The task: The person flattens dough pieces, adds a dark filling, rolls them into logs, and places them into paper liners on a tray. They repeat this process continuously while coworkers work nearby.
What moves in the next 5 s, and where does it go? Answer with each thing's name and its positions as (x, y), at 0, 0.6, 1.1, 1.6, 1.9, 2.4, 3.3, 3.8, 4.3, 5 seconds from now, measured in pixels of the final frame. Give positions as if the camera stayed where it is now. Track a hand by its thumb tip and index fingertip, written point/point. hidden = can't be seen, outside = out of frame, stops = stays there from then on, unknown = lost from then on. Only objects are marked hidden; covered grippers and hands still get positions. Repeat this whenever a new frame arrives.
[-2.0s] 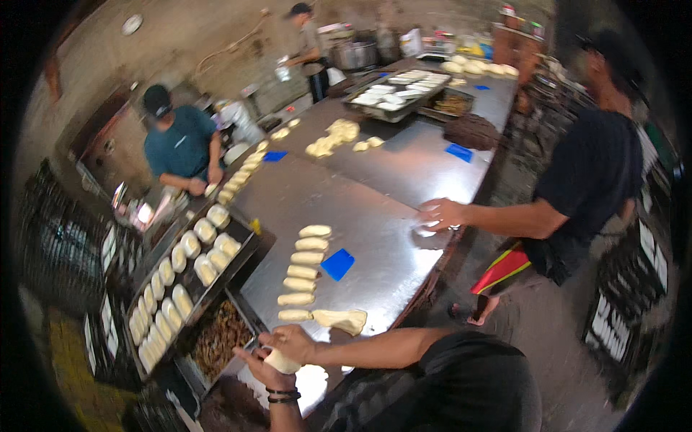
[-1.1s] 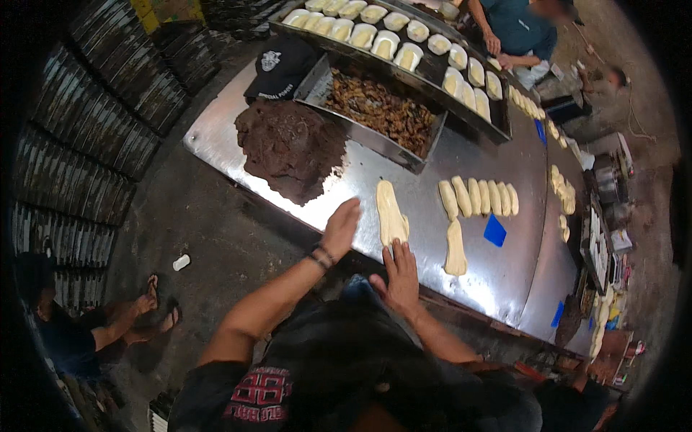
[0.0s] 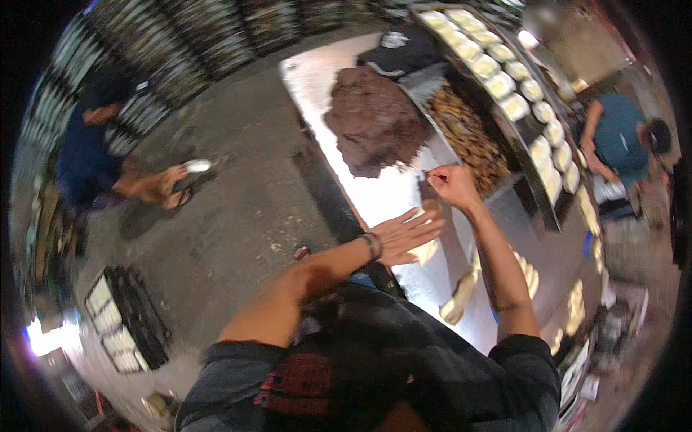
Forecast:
dab of dark filling: (429, 176) (430, 219) (428, 220) (428, 220) (428, 220) hidden hidden hidden hidden hidden
piece of cooked banana: hidden hidden hidden (469, 150) (485, 162) (422, 222) (421, 221) hidden hidden hidden
left hand: (416, 260)/(436, 233) (402, 243)/(418, 221) (399, 209)/(406, 190) (396, 211)/(403, 198) (400, 217)/(408, 203) (400, 217)/(413, 201) (417, 211)/(420, 202) (399, 259)/(411, 241) (388, 266)/(402, 246) (391, 269)/(405, 248)
right hand: (430, 180)/(430, 175) (430, 244)/(432, 228) (482, 181)/(481, 169) (469, 157)/(473, 149) (486, 160)/(488, 156) (427, 234)/(426, 219) (428, 220)/(429, 202) (416, 264)/(421, 242) (404, 273)/(410, 249) (408, 272)/(413, 251)

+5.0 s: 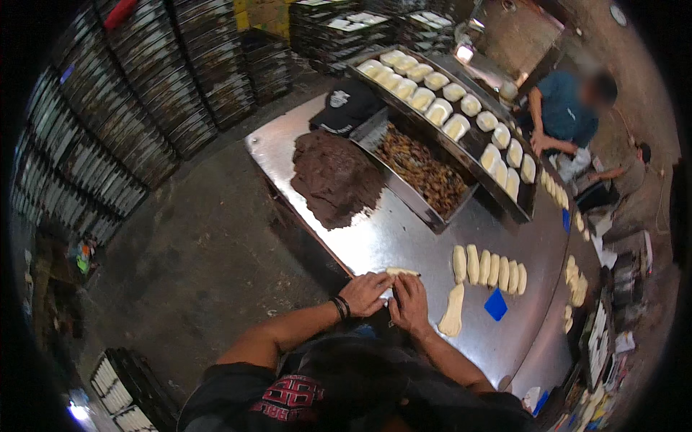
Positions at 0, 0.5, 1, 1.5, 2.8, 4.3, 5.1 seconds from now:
black baseball cap: (346, 107) (346, 107) (346, 109) (333, 51) (106, 142) (83, 246) hidden
left hand: (382, 303)/(389, 282) (344, 243)/(346, 238) (307, 135)/(315, 121) (308, 37)/(307, 32) (115, 163)/(114, 156) (90, 308)/(96, 314) (79, 348)/(82, 350)
right hand: (397, 301)/(396, 281) (390, 284)/(394, 270) (381, 283)/(405, 259) (393, 172)/(405, 158) (154, 131)/(156, 147) (89, 244)/(89, 244) unknown

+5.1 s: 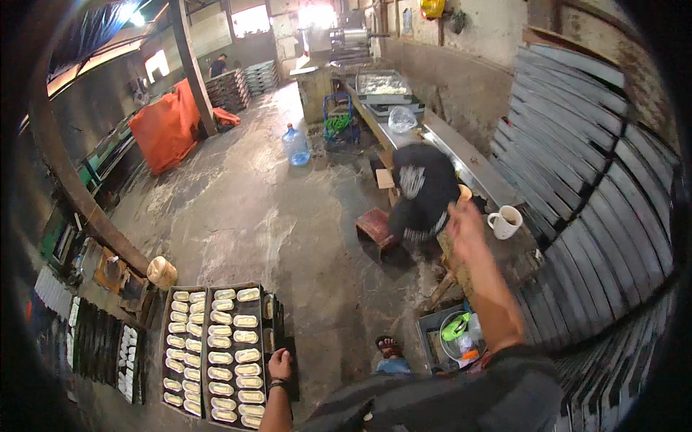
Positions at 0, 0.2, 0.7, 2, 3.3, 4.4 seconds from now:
black baseball cap: (423, 192) (431, 121) (434, 127) hidden hidden hidden
left hand: (288, 355)/(287, 353) (311, 376)/(309, 379) (332, 409)/(334, 413) outside unknown
right hand: (450, 206)/(453, 196) (446, 130)/(452, 128) (325, 323)/(317, 319) outside unknown

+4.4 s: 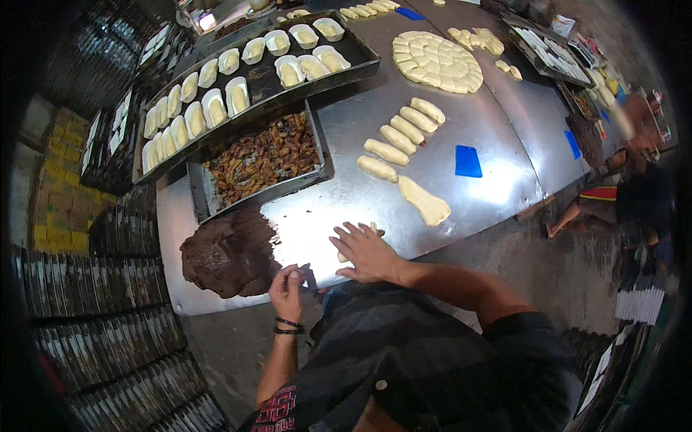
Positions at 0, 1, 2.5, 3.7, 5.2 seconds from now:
dough piece rolled with filling: (360, 243) (437, 106) hidden (437, 101) (437, 101)
dough piece rolled with filling: (424, 201) (424, 201) (424, 201) (424, 201) (358, 235)
left hand: (294, 272)/(297, 268) (309, 264)/(300, 256) (451, 351)/(457, 351) (310, 337)/(305, 332) (366, 242)/(342, 226)
right hand: (343, 263)/(334, 235) (436, 90)/(436, 91) (381, 215)/(360, 210) (458, 191)/(455, 182) (359, 217)/(356, 212)

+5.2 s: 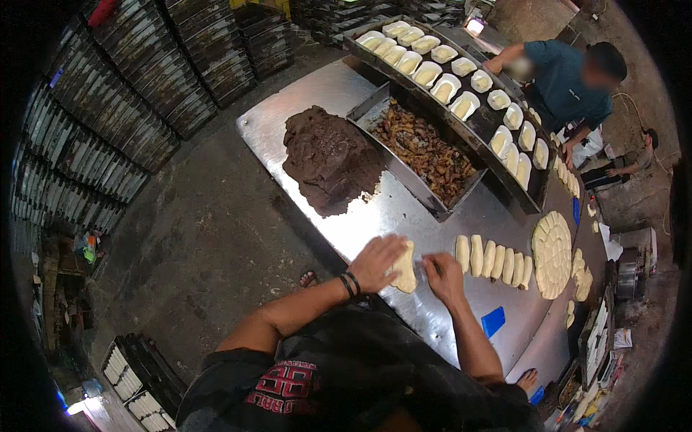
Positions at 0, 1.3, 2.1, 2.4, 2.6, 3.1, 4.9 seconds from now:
left hand: (398, 276)/(403, 250) (381, 287)/(393, 260) (360, 249)/(361, 236) (365, 248)/(360, 245) (369, 254)/(361, 252) (368, 250)/(360, 250) (387, 289)/(391, 279)
right hand: (419, 261)/(420, 255) (412, 270)/(408, 254) (441, 190)/(439, 182) (429, 151)/(427, 133) (429, 145)/(422, 125) (428, 144)/(432, 140) (401, 284)/(396, 272)

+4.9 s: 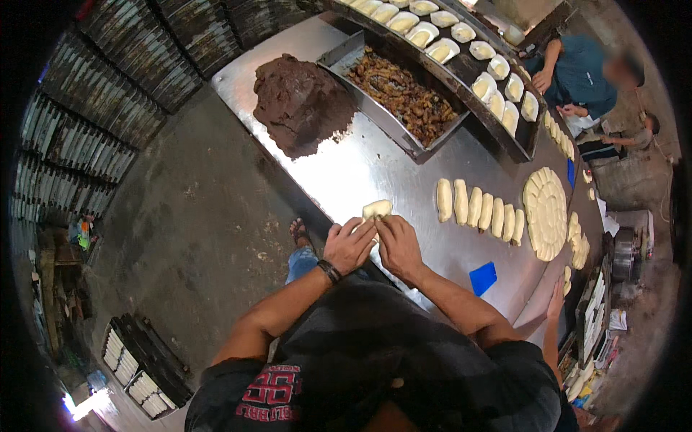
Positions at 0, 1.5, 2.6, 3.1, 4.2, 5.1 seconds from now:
dough piece rolled with filling: (376, 211) (362, 213) (375, 197) (375, 214) hidden hidden
baking tray of rolls in paper liners: (454, 52) (454, 52) (436, 41) (420, 47) (248, 58) (150, 326)
left hand: (370, 237)/(374, 226) (347, 267)/(357, 232) (346, 22)/(349, 36) (359, 30)/(359, 33) (153, 165)/(160, 149) (228, 361)/(222, 349)
right hand: (384, 230)/(377, 217) (352, 245)/(359, 227) (367, 201)/(384, 181) (492, 134)/(480, 142) (494, 114)/(470, 101) (153, 130)/(156, 137)

